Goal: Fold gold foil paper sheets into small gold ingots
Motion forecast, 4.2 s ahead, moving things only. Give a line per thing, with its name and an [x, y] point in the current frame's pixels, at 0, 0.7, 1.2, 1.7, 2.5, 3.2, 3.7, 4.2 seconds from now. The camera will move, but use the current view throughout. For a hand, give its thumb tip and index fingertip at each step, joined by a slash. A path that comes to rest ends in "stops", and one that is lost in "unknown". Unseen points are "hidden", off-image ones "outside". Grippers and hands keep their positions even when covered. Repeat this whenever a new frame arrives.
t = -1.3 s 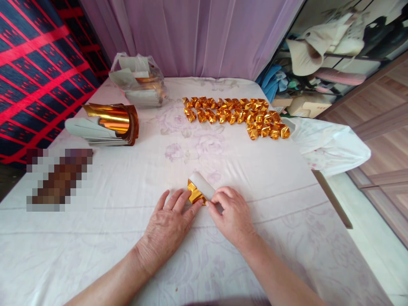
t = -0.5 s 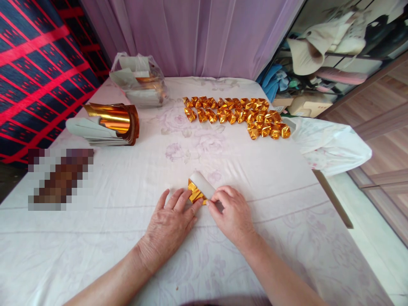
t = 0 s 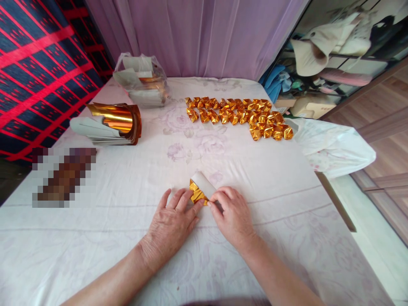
left hand: [198, 215]/[203, 201] [197, 215]/[204, 200] [198, 216]/[203, 201] [198, 215]/[204, 200] [192, 214]/[200, 203] [197, 219]/[200, 203] [202, 224]/[202, 203] [206, 226]/[206, 205]
right hand: [211, 201]/[212, 203] [208, 202]/[210, 202] [214, 202]/[210, 202] [215, 200]/[210, 200] [214, 199]/[207, 199] [213, 208]/[203, 202] [212, 213]/[204, 203] [223, 212]/[215, 202]

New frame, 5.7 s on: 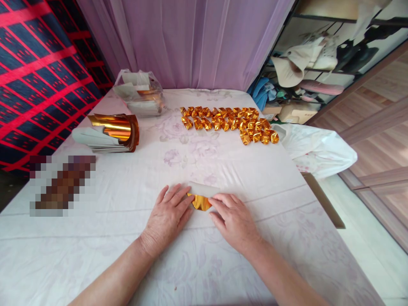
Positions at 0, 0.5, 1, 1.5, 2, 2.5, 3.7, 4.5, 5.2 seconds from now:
left hand: [190, 208]/[194, 197] [192, 206]/[195, 199] [191, 205]/[195, 200] [192, 204]/[195, 202] stops
right hand: [212, 211]/[207, 201] [211, 209]/[207, 200] [211, 207]/[206, 200] [213, 204]/[208, 201] [214, 198]/[211, 201] [213, 195]/[212, 199] [214, 195]/[212, 198] [212, 196]/[207, 197] [202, 196]/[208, 197]

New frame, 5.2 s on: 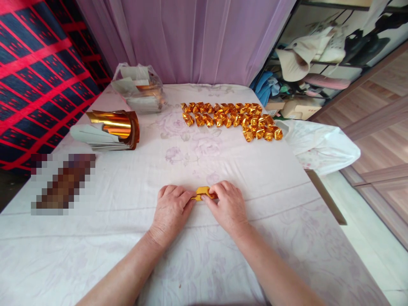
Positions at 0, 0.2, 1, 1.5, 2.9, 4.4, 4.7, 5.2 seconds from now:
partly folded gold foil sheet: [203, 193] [204, 193] [208, 193] [207, 197] [205, 204] [205, 201] stops
left hand: [194, 199]/[195, 196] [193, 199]/[196, 197] [198, 204]/[204, 195] [195, 202]/[196, 201] [195, 209]/[199, 205] [199, 205]/[202, 206] [198, 205]/[199, 207] [193, 200]/[191, 203]
right hand: [205, 193]/[211, 195] [212, 194]/[216, 195] [220, 192]/[220, 194] [220, 202]/[215, 196] [217, 209]/[206, 204] [213, 204]/[211, 207] [213, 202]/[213, 205] [214, 199]/[213, 203]

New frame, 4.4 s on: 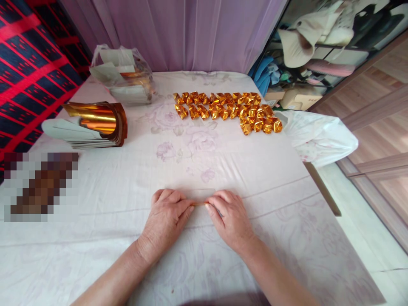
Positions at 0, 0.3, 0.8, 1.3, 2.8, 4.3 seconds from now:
left hand: [192, 205]/[196, 206] [191, 205]/[193, 206] [186, 200]/[184, 203] [187, 198]/[183, 200] [185, 199]/[182, 201] [190, 200]/[187, 200]

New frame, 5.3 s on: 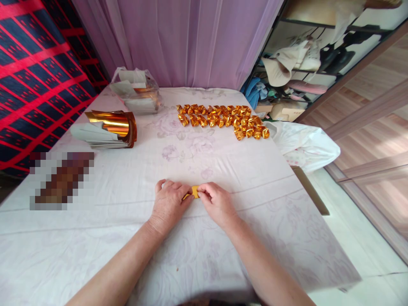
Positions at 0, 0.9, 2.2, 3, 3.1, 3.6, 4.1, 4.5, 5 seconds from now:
left hand: [191, 194]/[190, 196] [183, 196]/[185, 193] [182, 195]/[181, 193] [183, 194]/[181, 193] [183, 193]/[182, 193] [188, 196]/[189, 195] [184, 191]/[189, 191] [183, 188]/[190, 184] [193, 201]/[194, 188]
right hand: [203, 192]/[198, 193] [194, 193]/[196, 197] [209, 195]/[208, 196] [222, 189]/[218, 187] [221, 188]/[217, 185] [219, 187]/[214, 185] [224, 191]/[214, 184] [221, 195]/[208, 192] [217, 199]/[201, 188]

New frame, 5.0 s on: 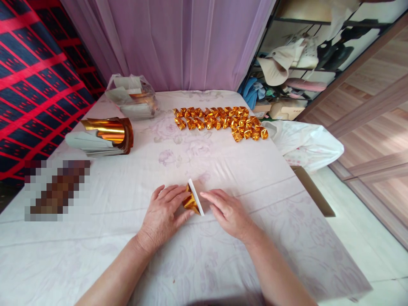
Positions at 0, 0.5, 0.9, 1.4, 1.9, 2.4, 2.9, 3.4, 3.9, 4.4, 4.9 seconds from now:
partly folded gold foil sheet: [194, 198] [197, 191] stops
left hand: [190, 208]/[191, 194] [189, 199]/[193, 198] [189, 204]/[195, 200] [191, 208]/[194, 201] [191, 217]/[196, 208] [190, 218]/[197, 207] [189, 219]/[197, 207] stops
right hand: [214, 205]/[198, 194] [209, 205]/[197, 203] [209, 204]/[202, 206] [203, 198]/[202, 201] [203, 200]/[202, 203] [201, 195]/[203, 199] [201, 195]/[203, 201] [201, 196]/[203, 200] [202, 195]/[204, 201] [202, 196]/[204, 200] [205, 201]/[202, 204]

